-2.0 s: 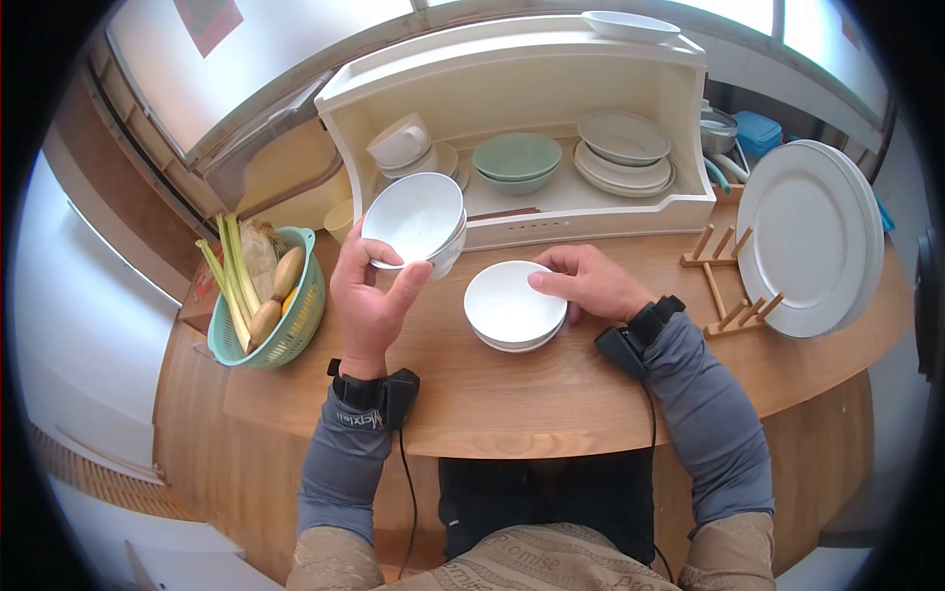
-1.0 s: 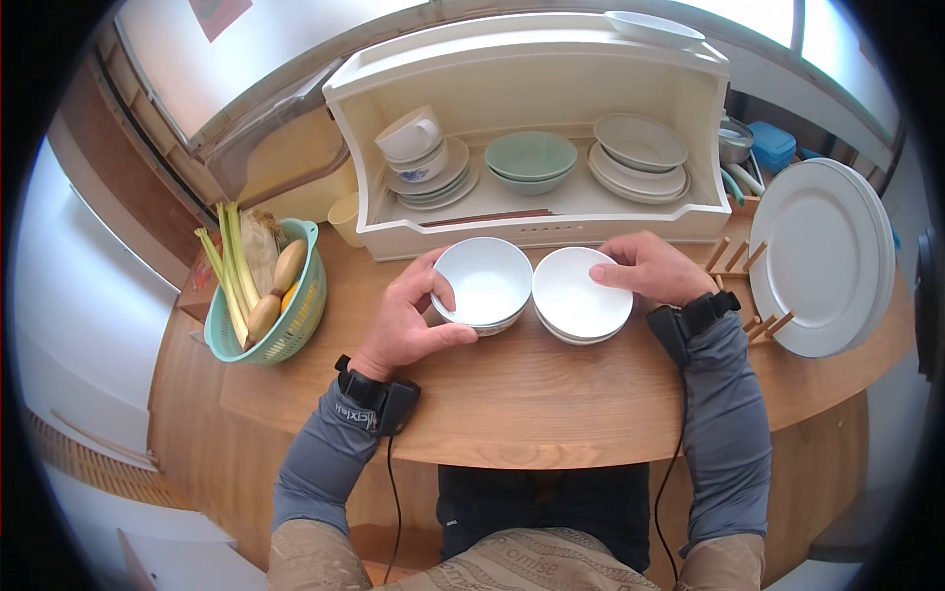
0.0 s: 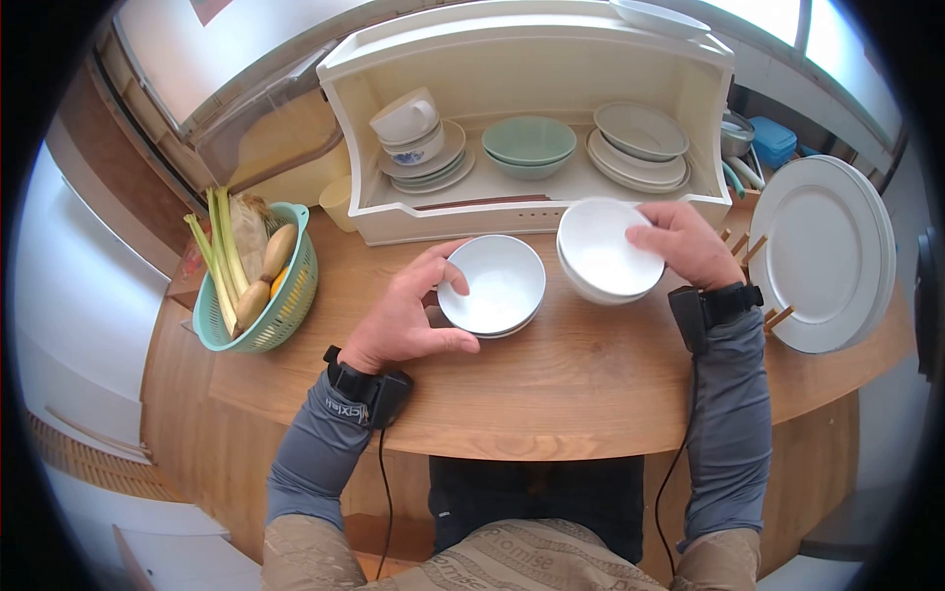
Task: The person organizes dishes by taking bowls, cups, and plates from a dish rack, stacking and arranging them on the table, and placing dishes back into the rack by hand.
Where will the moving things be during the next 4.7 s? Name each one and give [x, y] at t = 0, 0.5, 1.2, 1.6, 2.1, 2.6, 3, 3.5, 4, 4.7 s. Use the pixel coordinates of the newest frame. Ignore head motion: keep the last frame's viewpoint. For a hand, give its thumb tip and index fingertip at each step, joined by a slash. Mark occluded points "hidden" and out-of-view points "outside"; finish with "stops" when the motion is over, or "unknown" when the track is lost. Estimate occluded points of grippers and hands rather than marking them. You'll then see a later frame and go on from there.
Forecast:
pair of white bowls with patterned sides: [492, 285] [509, 303] [522, 316] [524, 318] [510, 308] [507, 308] [509, 308] [509, 309] [506, 314] [498, 315]
pair of white bowls: [610, 250] [558, 240] [527, 283] [530, 284] [511, 278] [505, 277] [507, 279] [508, 277] [502, 284] [496, 285]
left hand: [480, 350]/[462, 298] [511, 359]/[482, 232] [513, 354]/[482, 238] [513, 361]/[481, 235] [499, 346]/[472, 232] [498, 347]/[489, 247] unknown
right hand: [631, 230]/[617, 230] [588, 219]/[567, 212] [557, 248]/[544, 247] [564, 234]/[559, 264] [560, 231]/[534, 266] [565, 227]/[530, 253] [568, 228]/[527, 251] [569, 230]/[529, 258] [565, 233]/[519, 256] [598, 201]/[579, 208]

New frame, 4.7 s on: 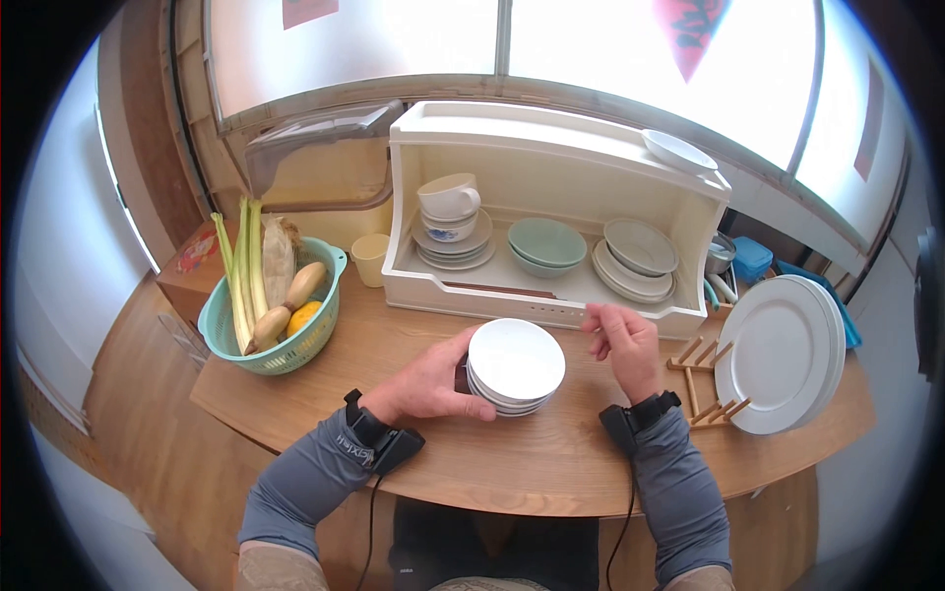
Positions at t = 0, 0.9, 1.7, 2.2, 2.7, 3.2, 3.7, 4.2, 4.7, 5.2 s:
pair of white bowls with patterned sides: [512, 387] [512, 389] [508, 387] [495, 381] [490, 380] [466, 374] stops
pair of white bowls: [515, 362] [516, 362] [513, 361] [505, 354] [500, 355] [474, 348] stops
pair of mint green bowls: [546, 245] [547, 246] [579, 231] [612, 344] [596, 379] [571, 374] stops
left hand: [498, 417]/[506, 330] [487, 415]/[506, 323] [496, 427]/[500, 310] [490, 413]/[491, 305] [488, 418]/[494, 310] [446, 369]/[466, 297] [453, 315]/[479, 309] [409, 294]/[441, 295] outside outside
right hand: [606, 307]/[589, 310] [566, 251]/[565, 263] [607, 251]/[595, 261] [648, 348]/[634, 347] [634, 376]/[617, 369] [618, 346]/[594, 377] [648, 329]/[607, 355] [640, 333]/[602, 356] [640, 336]/[603, 361] [634, 340]/[607, 375]

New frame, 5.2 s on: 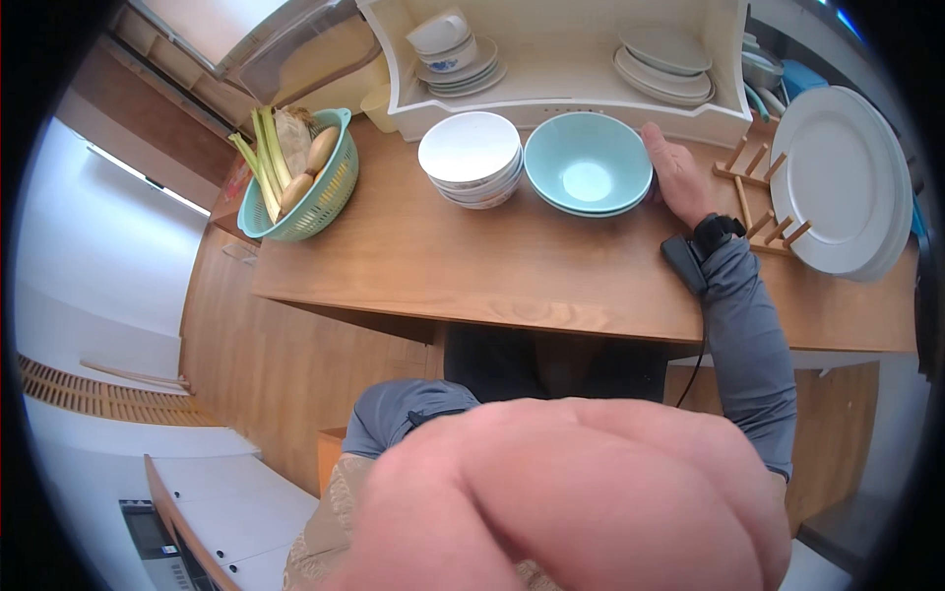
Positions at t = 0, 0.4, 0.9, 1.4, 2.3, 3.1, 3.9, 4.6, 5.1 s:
left hand: outside [431, 404]/[471, 411] unknown
right hand: [651, 124]/[634, 170] [649, 125]/[632, 168] [653, 130]/[637, 151] [637, 118]/[615, 149] [631, 130]/[619, 167] [635, 124]/[620, 164] [647, 129]/[632, 152] [637, 145]/[634, 118] [648, 154]/[634, 116]

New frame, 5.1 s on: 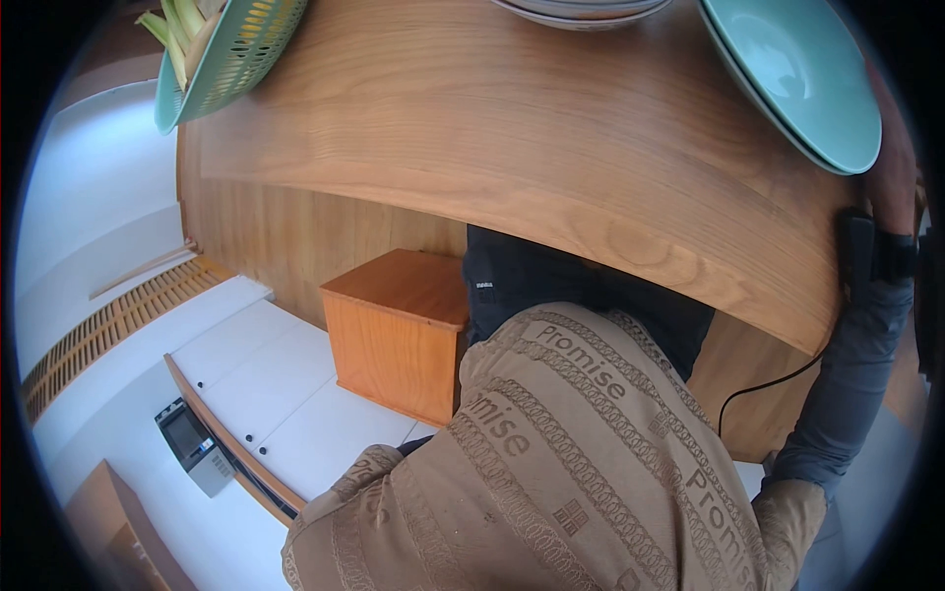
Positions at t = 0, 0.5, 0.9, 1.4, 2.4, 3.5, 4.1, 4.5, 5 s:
left hand: [484, 413]/[481, 401] [488, 406]/[485, 394] [490, 400]/[487, 388] [491, 391]/[488, 377] [509, 417]/[507, 404] [452, 397]/[464, 396] [451, 393]/[455, 397] [502, 410]/[497, 415] [458, 460]/[463, 458]

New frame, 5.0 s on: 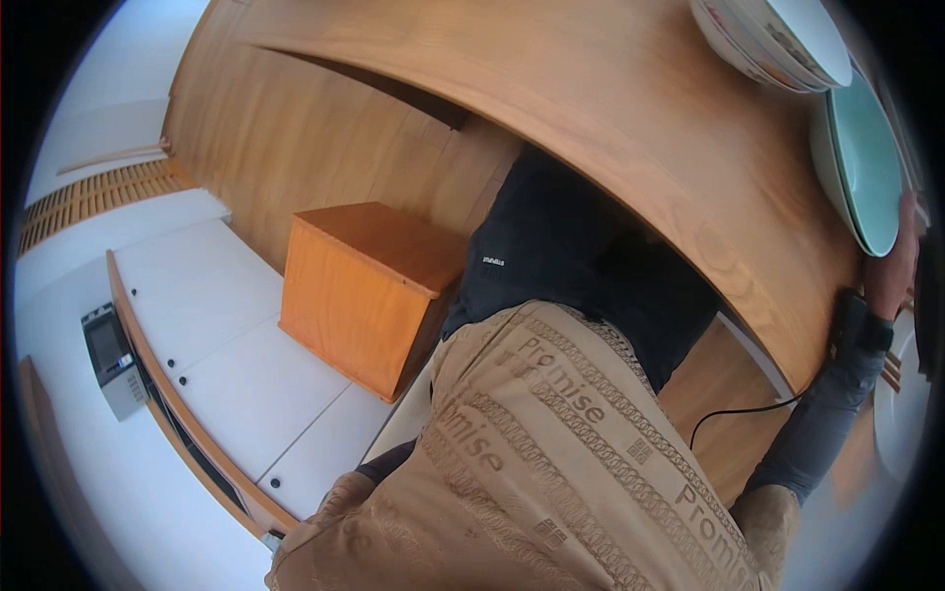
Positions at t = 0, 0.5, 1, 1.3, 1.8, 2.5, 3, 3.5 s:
left hand: [393, 437]/[398, 436] [348, 450]/[354, 453] [422, 365]/[424, 374] [448, 294]/[451, 313] [579, 206]/[574, 200] [566, 193]/[564, 194] [568, 190]/[566, 191] [563, 186]/[559, 189]

